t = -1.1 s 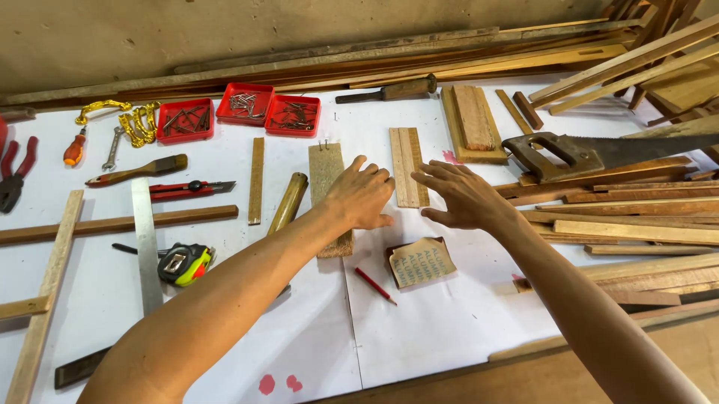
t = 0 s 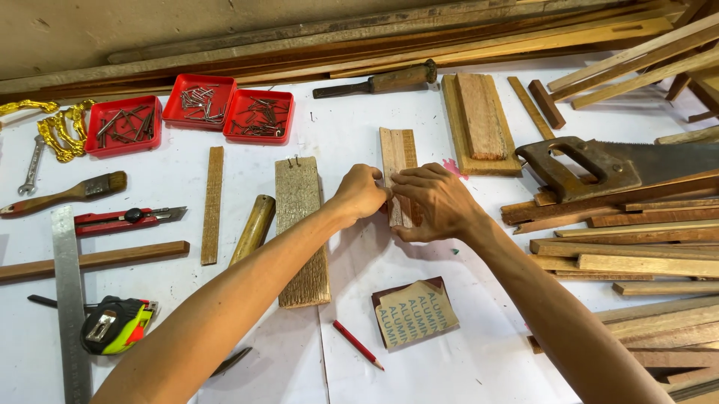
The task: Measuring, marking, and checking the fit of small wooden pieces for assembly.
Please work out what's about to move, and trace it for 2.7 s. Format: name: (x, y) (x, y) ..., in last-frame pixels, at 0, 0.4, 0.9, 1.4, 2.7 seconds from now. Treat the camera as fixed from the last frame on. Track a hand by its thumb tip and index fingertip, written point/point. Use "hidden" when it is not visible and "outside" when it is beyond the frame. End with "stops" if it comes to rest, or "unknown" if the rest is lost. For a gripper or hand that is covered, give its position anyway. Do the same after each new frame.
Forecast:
thin pale wooden strip: (392, 177) (359, 162) (282, 218) (263, 272) (255, 243)
left hand: (388, 193)/(382, 180) (358, 184)/(356, 163) (288, 228)/(293, 207) (272, 285)/(269, 253) (298, 274)/(293, 247)
right hand: (398, 232)/(396, 191) (370, 238)/(363, 182) (305, 308)/(274, 224) (282, 350)/(276, 284) (336, 325)/(322, 243)

